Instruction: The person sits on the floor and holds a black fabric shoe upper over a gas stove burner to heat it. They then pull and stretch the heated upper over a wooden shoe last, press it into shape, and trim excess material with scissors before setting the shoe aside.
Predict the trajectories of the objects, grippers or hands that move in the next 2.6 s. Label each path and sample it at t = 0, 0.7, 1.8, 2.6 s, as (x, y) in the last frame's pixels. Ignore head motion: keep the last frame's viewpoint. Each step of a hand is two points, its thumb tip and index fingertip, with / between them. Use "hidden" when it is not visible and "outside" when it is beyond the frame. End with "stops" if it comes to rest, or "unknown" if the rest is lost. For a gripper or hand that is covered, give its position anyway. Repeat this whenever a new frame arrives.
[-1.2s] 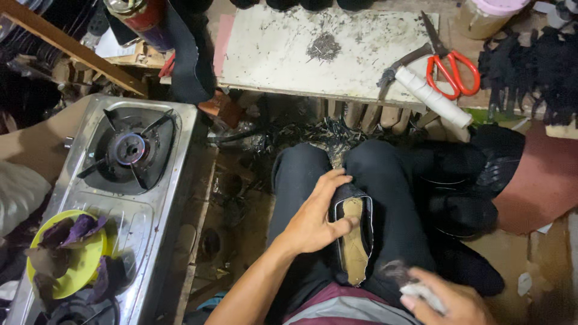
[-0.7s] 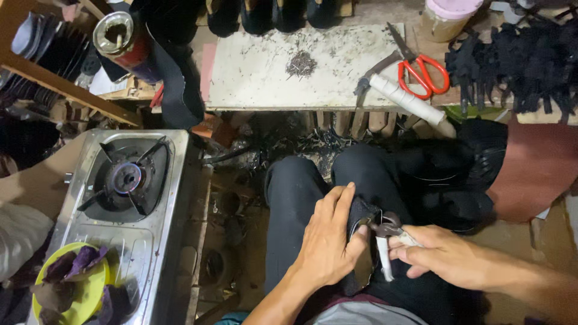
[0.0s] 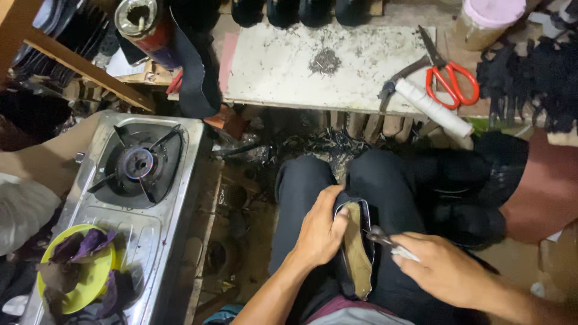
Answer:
black shoe upper on wooden last: (355, 244) (351, 241) (368, 248) (151, 177)
lasting pliers with white handles: (394, 247) (382, 132) (439, 250) (399, 247)
left hand: (345, 210)/(341, 186) (349, 225)/(334, 186) (361, 260)/(345, 191) (169, 211)/(153, 183)
right hand: (396, 260)/(391, 246) (377, 136)/(379, 141) (432, 254)/(432, 257) (388, 248)/(385, 237)

